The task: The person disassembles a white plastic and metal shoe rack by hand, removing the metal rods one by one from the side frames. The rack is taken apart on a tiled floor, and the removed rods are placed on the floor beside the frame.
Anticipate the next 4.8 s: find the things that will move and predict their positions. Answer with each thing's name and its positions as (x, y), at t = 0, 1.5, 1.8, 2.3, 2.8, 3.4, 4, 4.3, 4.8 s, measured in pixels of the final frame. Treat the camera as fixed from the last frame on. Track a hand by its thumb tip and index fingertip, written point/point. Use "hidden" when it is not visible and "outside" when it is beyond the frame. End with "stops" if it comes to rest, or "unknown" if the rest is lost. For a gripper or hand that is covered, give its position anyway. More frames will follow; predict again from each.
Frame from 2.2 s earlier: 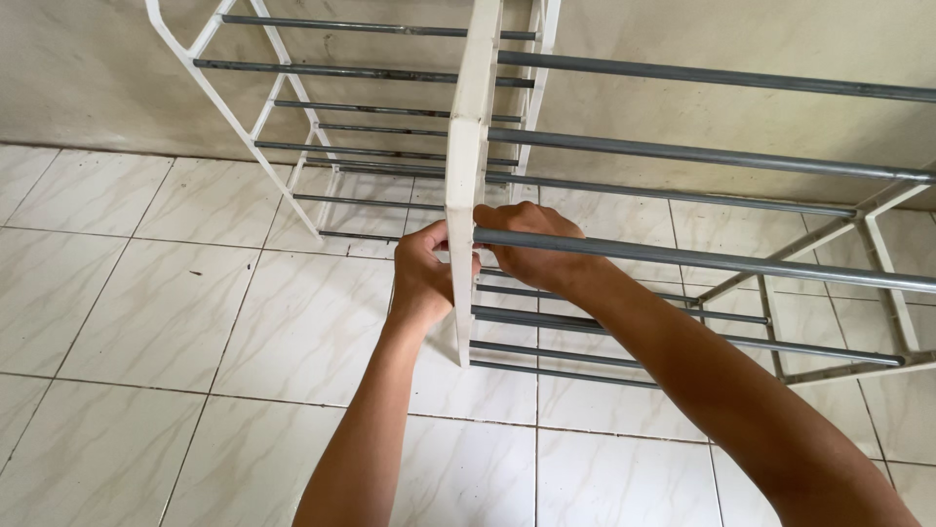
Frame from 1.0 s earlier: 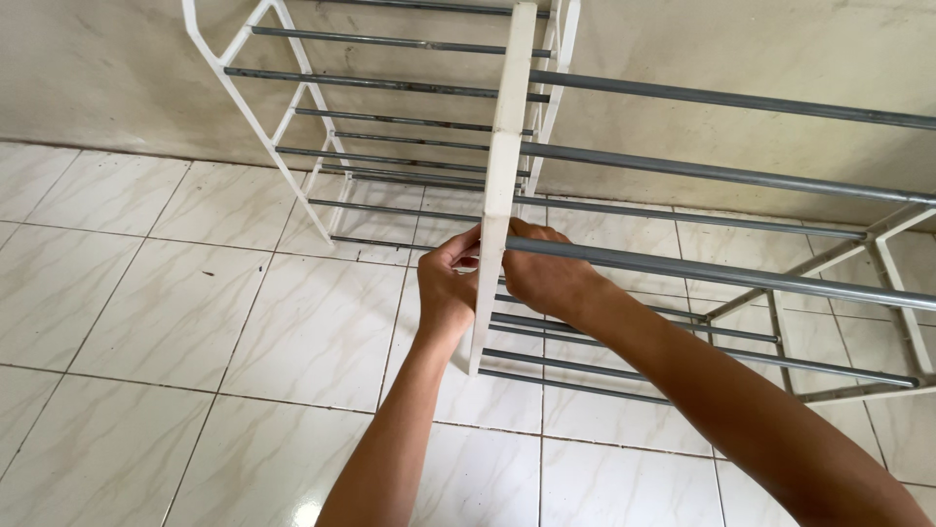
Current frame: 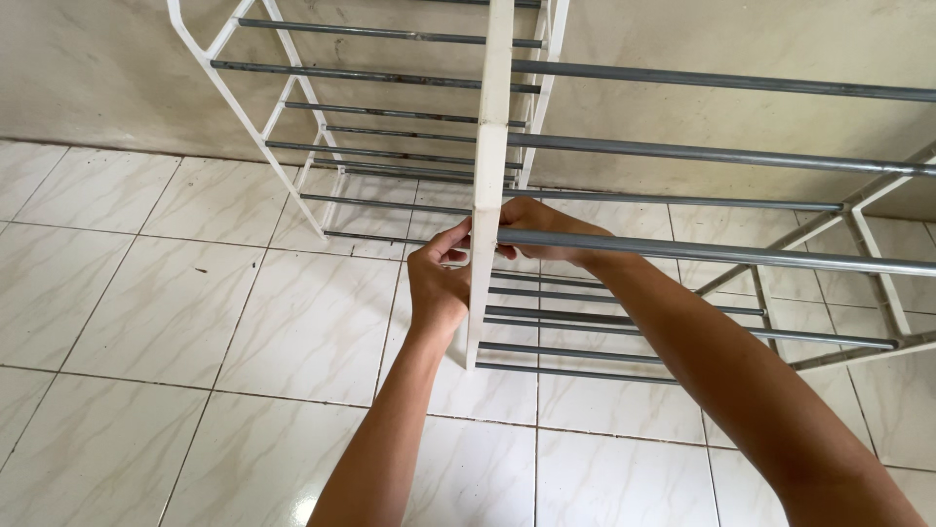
tall white shoe rack with gray rods: (687, 220) (686, 228) (686, 218) (688, 221) (690, 217) (690, 219) (666, 216) (666, 218) (674, 223)
left hand: (494, 250)/(476, 221) (490, 244)/(481, 223) (489, 243)/(475, 222) (494, 249)/(479, 226) (487, 250)/(478, 225) (497, 199)/(477, 167) (487, 187)/(492, 192) (485, 189)/(483, 204) (492, 200)/(486, 183)
right hand: (473, 233)/(471, 254) (495, 243)/(492, 240) (498, 241)/(494, 241) (500, 249)/(492, 243) (511, 248)/(514, 246) (513, 191)/(512, 172) (511, 188)/(496, 183) (514, 188)/(488, 184) (513, 190)/(491, 189)

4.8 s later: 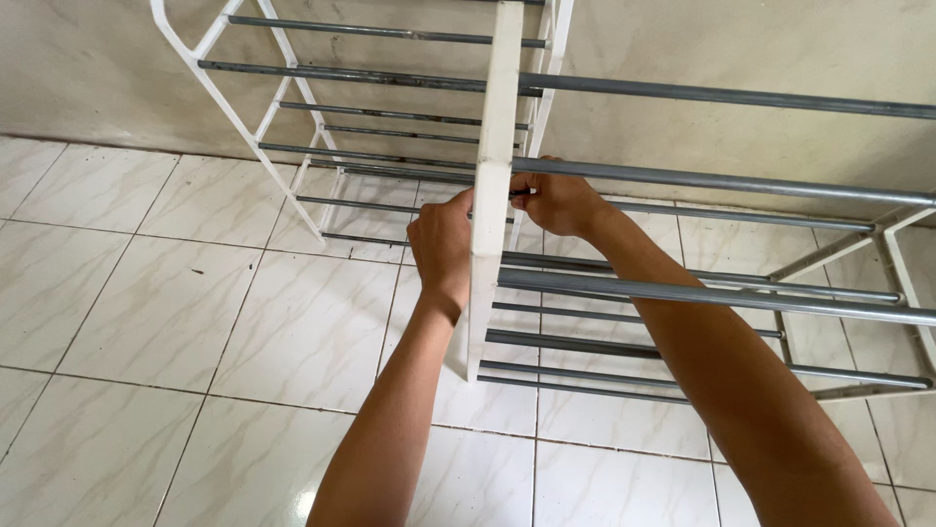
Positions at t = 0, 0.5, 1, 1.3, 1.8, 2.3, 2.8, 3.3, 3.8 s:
left hand: (498, 213)/(491, 195) (500, 208)/(488, 185) (502, 207)/(490, 189) (510, 204)/(491, 185) (506, 213)/(492, 192) (506, 212)/(496, 192) (458, 254)/(461, 241) (472, 361)/(468, 338) (480, 354)/(474, 339)
right hand: (519, 200)/(496, 199) (507, 204)/(512, 206) (501, 198)/(506, 194) (502, 208)/(509, 197) (541, 201)/(530, 193) (528, 200)/(525, 190) (536, 337)/(531, 344) (517, 361)/(523, 359) (522, 355)/(526, 351)

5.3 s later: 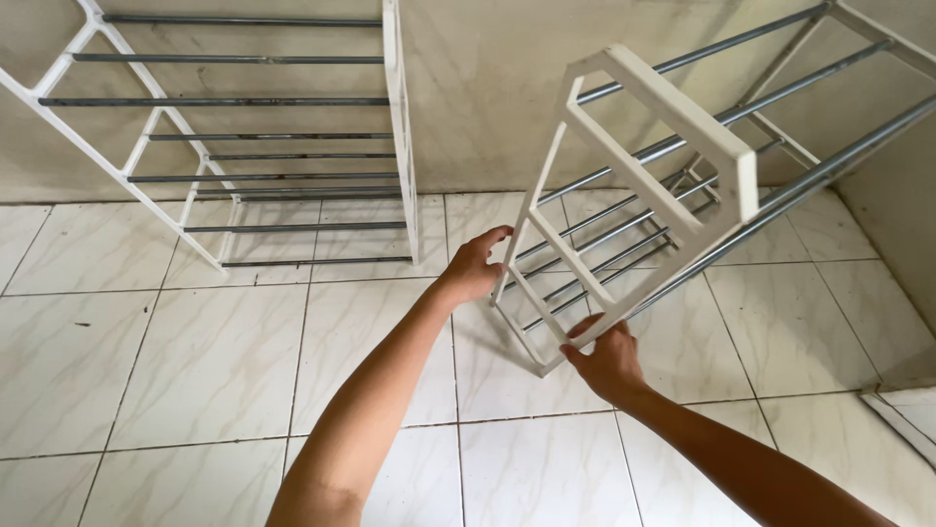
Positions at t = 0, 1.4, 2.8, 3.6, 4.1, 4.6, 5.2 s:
tall white shoe rack with gray rods: (687, 183) (681, 205) (599, 243) (568, 256) (566, 259) (563, 260) (559, 267)
left hand: (502, 269)/(512, 232) (577, 307)/(588, 292) (612, 351)/(638, 334) (626, 373)/(629, 370) (625, 367)/(625, 368) stops
right hand: (565, 349)/(576, 340) (592, 340)/(606, 328) (698, 371)/(714, 359) (670, 376)/(661, 370) (667, 372)/(662, 367) stops

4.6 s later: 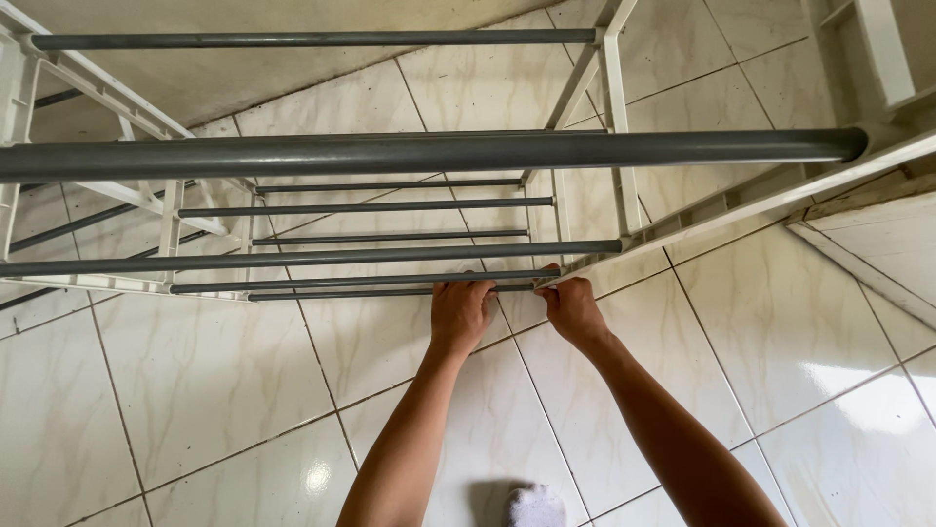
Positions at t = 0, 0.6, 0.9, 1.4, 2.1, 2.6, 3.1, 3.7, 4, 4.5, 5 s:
tall white shoe rack with gray rods: (373, 183) (374, 192) (381, 174) (381, 185) (332, 177) (330, 175) (325, 190) (267, 162) (295, 174) (283, 159) (310, 133)
left hand: (488, 293)/(493, 286) (501, 289)/(503, 289) (487, 290)/(481, 271) (368, 310)/(375, 303) (332, 346)/(317, 324) (150, 346)/(116, 327) (174, 357)/(159, 340) (328, 330)/(299, 323) (429, 260)/(422, 251) (418, 241)/(403, 255) (434, 282)/(421, 261)
right hand: (542, 286)/(539, 281) (545, 282)/(542, 278) (543, 278)/(550, 267) (538, 280)/(544, 278) (461, 311)/(451, 294) (304, 320)/(292, 309) (282, 327)/(292, 323) (510, 247)/(524, 240) (615, 210)/(623, 188) (598, 205)/(599, 191) (565, 241)/(559, 227)

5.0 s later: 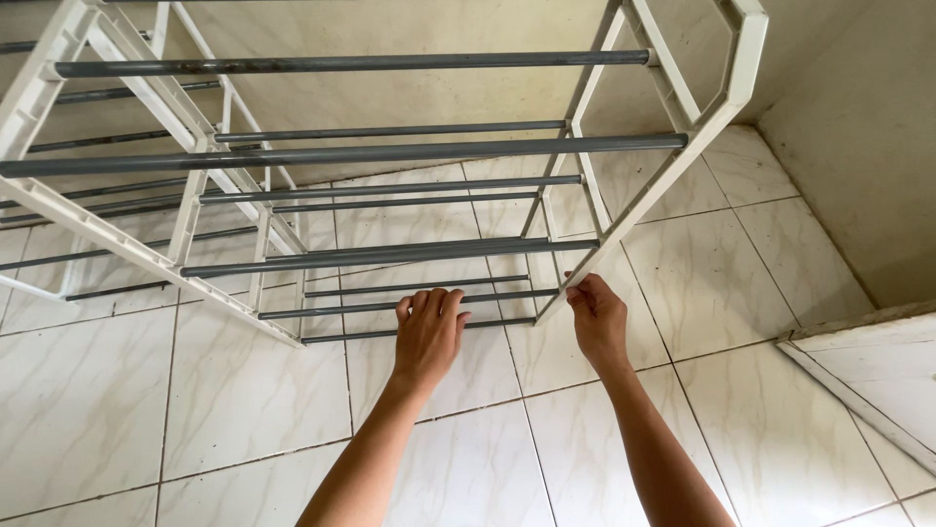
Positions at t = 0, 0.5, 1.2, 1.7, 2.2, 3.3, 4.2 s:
tall white shoe rack with gray rods: (395, 190) (393, 198) (406, 201) (397, 209) (399, 196) (401, 125) (434, 86)
left hand: (467, 312)/(460, 292) (458, 299)/(456, 305) (448, 333)/(443, 317) (454, 320)/(439, 320) (370, 356)/(357, 325) (384, 280)/(374, 246) (302, 332)/(314, 315)
right hand: (572, 288)/(567, 278) (565, 290)/(565, 296) (545, 313)/(546, 303) (542, 311)/(551, 309) (464, 349)/(467, 311) (464, 263)/(472, 227) (344, 324)/(324, 268)

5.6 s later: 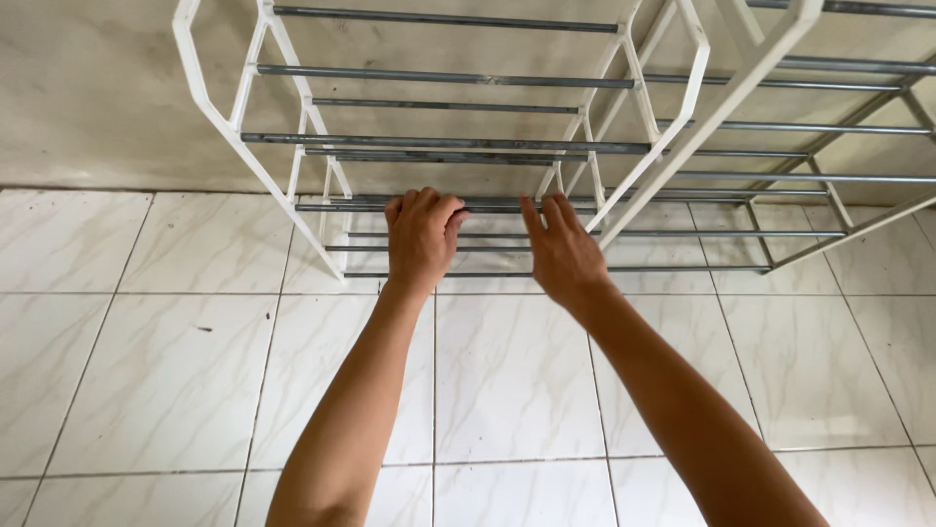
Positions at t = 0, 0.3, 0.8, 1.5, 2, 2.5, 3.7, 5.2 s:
short white shoe rack with gray rods: (450, 154) (453, 197) (496, 251) (509, 281) (506, 313) (548, 382) (527, 387) (526, 374)
left hand: (468, 211)/(460, 213) (476, 265)/(468, 270) (535, 331)/(525, 332) (578, 373)/(558, 379) (579, 418)/(552, 412) outside (740, 504)/(722, 518) (713, 472)/(693, 483)
right hand: (547, 240)/(532, 197) (568, 275)/(561, 253) (623, 328)/(609, 318) (630, 372)/(637, 365) (656, 427)/(652, 408) outside (816, 484)/(825, 463) (812, 462)/(814, 447)

